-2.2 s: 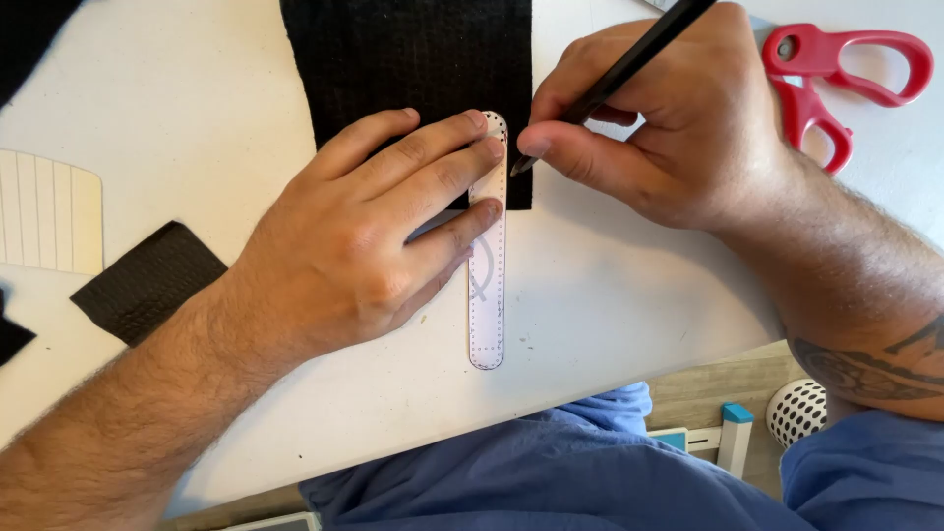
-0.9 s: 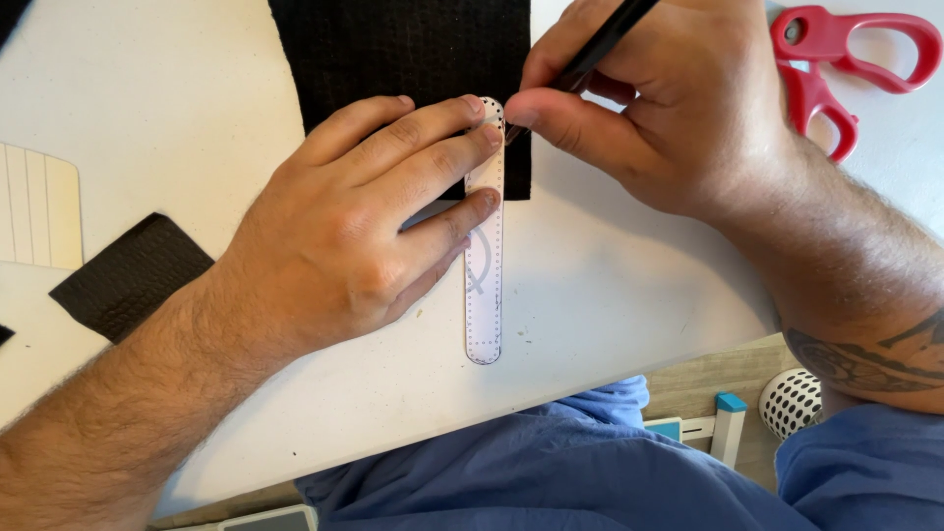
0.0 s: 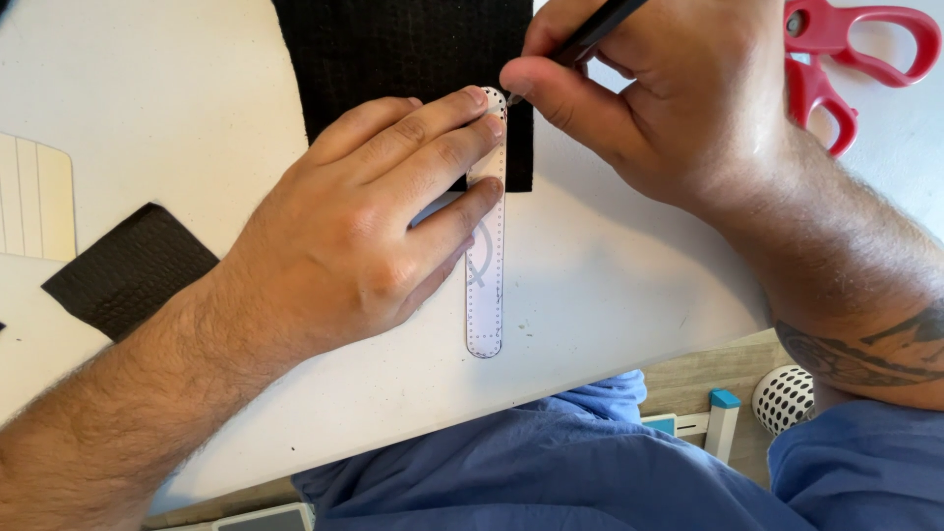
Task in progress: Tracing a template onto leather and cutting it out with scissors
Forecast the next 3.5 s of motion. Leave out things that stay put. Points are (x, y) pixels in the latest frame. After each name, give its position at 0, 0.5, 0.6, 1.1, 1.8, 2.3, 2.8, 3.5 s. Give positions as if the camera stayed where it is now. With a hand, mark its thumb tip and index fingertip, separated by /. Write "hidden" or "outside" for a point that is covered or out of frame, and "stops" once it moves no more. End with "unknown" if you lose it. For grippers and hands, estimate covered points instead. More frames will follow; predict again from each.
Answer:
black pen with white end: (608, 21) (613, 25) (622, 28) (610, 48) (609, 68) (604, 85) (605, 68) (588, 54)
left hand: (487, 199)/(485, 187) (485, 187)/(480, 177) (489, 194)/(484, 178) (500, 266)/(487, 174) (513, 297)/(495, 167) (512, 307)/(496, 175) (529, 322)/(499, 182) (543, 352)/(502, 173)
right hand: (503, 58)/(539, 58) (488, 55)/(539, 62) (496, 44)/(542, 61) (484, 60)/(535, 66) (482, 76)/(522, 74) (475, 105)/(510, 101) (480, 109)/(501, 117) (470, 115)/(497, 114)

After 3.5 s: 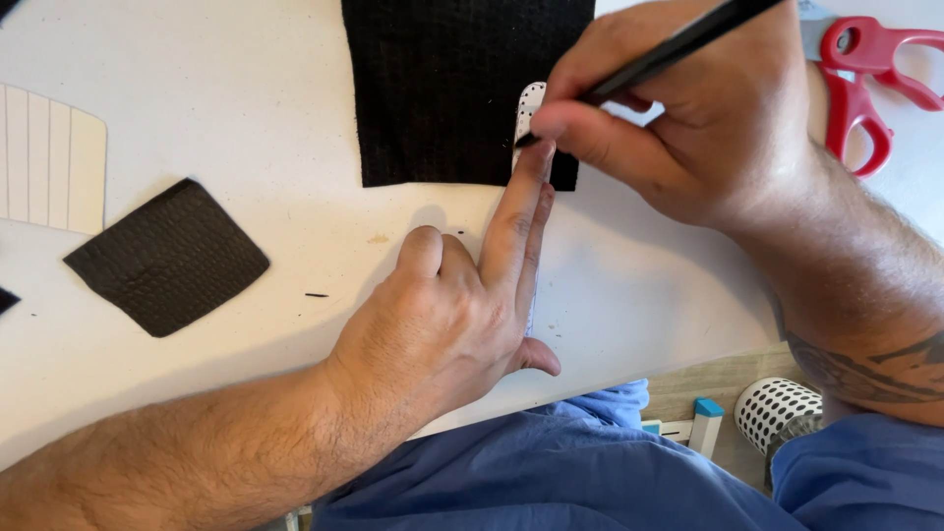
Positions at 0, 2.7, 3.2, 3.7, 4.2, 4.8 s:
black pen with white end: (656, 59) (648, 88) (636, 71) (648, 29) outside (787, 15)
white paper strap template: (529, 109) (529, 109) (529, 109) (538, 212) (524, 235) (517, 264)
left hand: (563, 357)/(542, 174) (534, 308)/(524, 165) (527, 305)/(525, 162) (507, 270)/(545, 267) (546, 298)/(523, 302) (464, 171)/(484, 162)
right hand: (528, 113)/(552, 114) (554, 105)/(583, 130) (559, 107)/(587, 132) outside/(685, 59) outside outside

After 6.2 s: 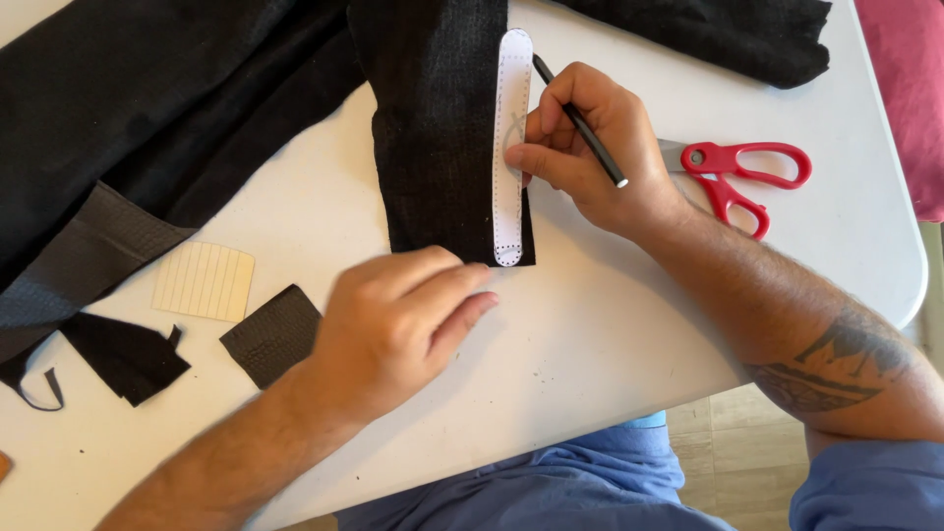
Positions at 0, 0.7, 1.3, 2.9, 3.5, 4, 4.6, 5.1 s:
black pen with white end: (578, 121) (588, 114) (565, 148) (571, 169) (571, 171) (575, 177) (580, 184) (544, 184)
white paper strap template: (510, 145) (516, 131) (499, 162) (500, 177) (499, 179) (504, 205) stops
left hand: (498, 292)/(486, 277) (462, 234)/(448, 228) (468, 234)/(469, 217) (472, 232)/(467, 225) (479, 230)/(498, 225) (482, 227)/(496, 223) (515, 243)/(483, 243) (512, 239)/(480, 238)
right hand: (508, 153)/(548, 131) (514, 136)/(548, 109) (498, 159)/(523, 147) (502, 164)/(529, 158) (502, 167)/(530, 161) unknown

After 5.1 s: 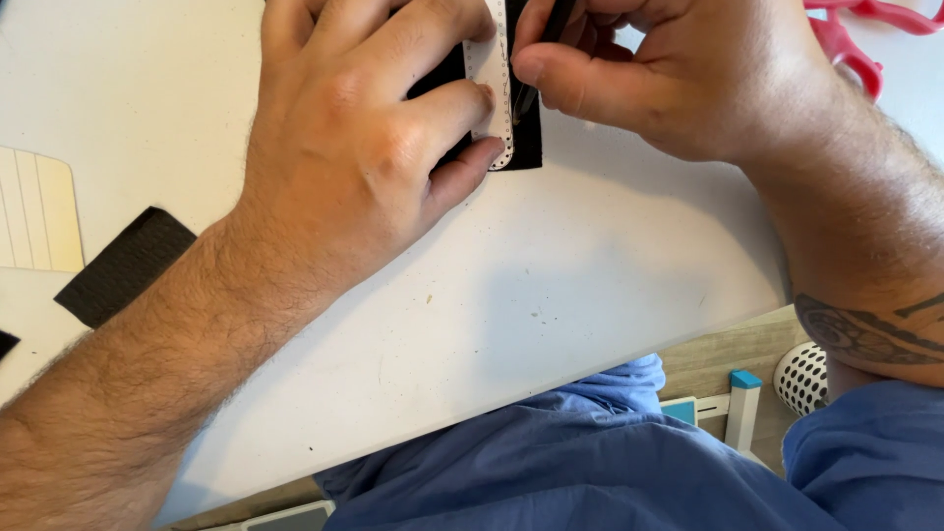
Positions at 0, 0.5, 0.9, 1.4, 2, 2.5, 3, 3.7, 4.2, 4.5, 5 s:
black pen with white end: (558, 21) (547, 40) (552, 52) (560, 64) (589, 70) (583, 78) (583, 88) (596, 95) stops
left hand: (501, 123)/(450, 123) (502, 127)/(466, 120) (505, 133)/(457, 124) (498, 117)/(452, 123) (485, 120)/(450, 128) (492, 115)/(439, 132) (498, 106)/(434, 135) (453, 110)/(454, 126) (468, 103)/(434, 137) (464, 109)/(436, 141) (464, 107)/(424, 156)
right hand: (521, 54)/(531, 69) (514, 84)/(527, 93) (513, 117)/(517, 105) (512, 134)/(505, 126) (530, 134)/(524, 129) (516, 146)/(506, 129) (508, 164)/(498, 144) (509, 163)/(492, 145) (513, 152)/(497, 130) (516, 148)/(500, 132) (512, 151)/(497, 141)

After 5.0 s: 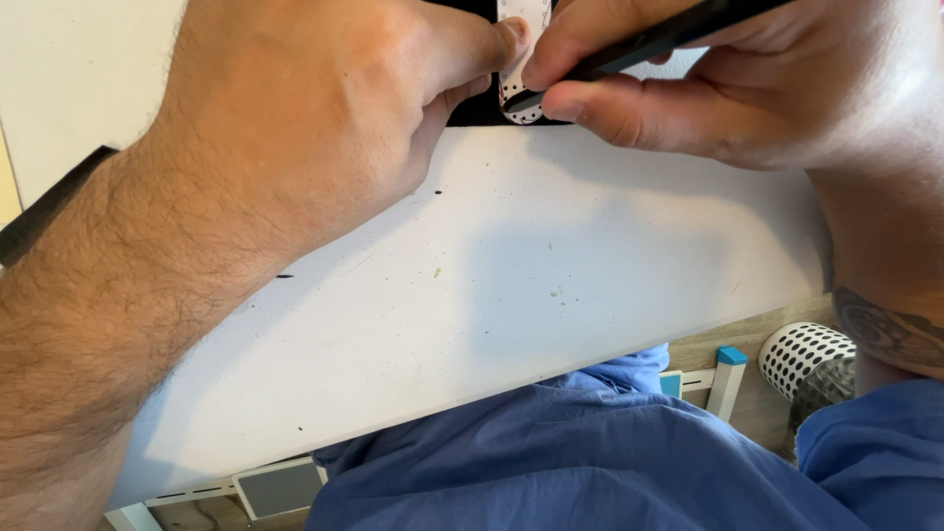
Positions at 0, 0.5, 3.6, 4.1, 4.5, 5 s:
black pen with white end: (664, 37) (667, 43) hidden outside outside outside
white paper strap template: (524, 9) (524, 9) (524, 9) (127, 16) (128, 23) outside
left hand: (492, 43)/(440, 103) (449, 50)/(502, 79) (347, 177)/(281, 88) (141, 99)/outside (105, 55)/(121, 45) outside
right hand: (554, 99)/(534, 86) (558, 110)/(543, 93) outside outside outside outside

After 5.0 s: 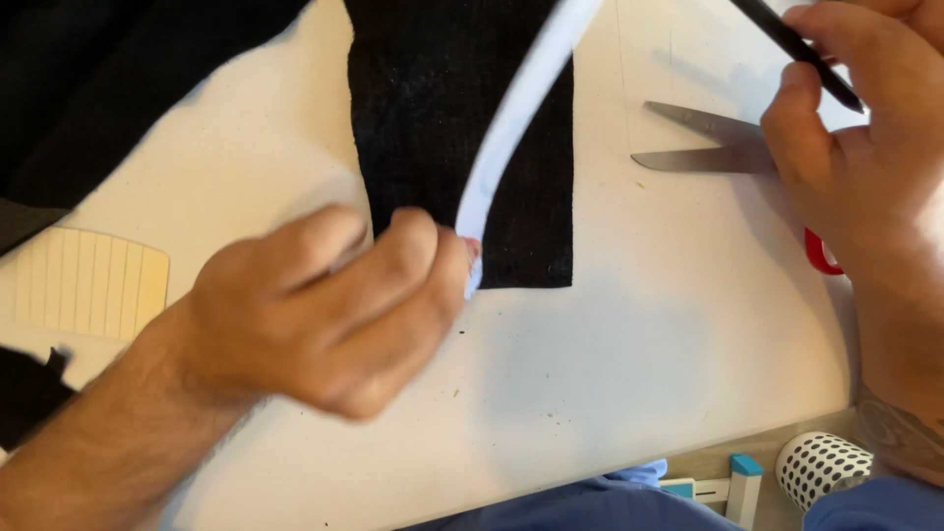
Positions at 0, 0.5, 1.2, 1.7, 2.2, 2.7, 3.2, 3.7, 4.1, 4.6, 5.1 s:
black pen with white end: (789, 41) (728, 115) (494, 159) (588, 204) (797, 189) (682, 200) (565, 227) (509, 246) (612, 254) (608, 296) (658, 230)
white paper strap template: (509, 118) (442, 138) (443, 141) (486, 209) (381, 412) (412, 278) (447, 158) (482, 157) (475, 159) (485, 166) (493, 162)
left hand: (465, 247)/(452, 239) (451, 181)/(444, 215) (412, 160)/(415, 188) (322, 200)/(324, 85) (479, 283)/(407, 115) (408, 300)/(431, 63) (370, 139)/(260, 28) (489, 253)/(472, 239) (471, 242)/(462, 231) (468, 241)/(465, 237) (463, 210)/(487, 200)
right hand: (819, 65)/(804, 13) (756, 110)/(744, 92) (490, 176)/(512, 159) (536, 191)/(599, 183) (551, 220)/(686, 186) (542, 208)/(668, 200) (540, 242)/(566, 247) (506, 263)/(569, 262) (566, 250)/(632, 264) (555, 252)/(633, 283) (582, 199)/(663, 238)

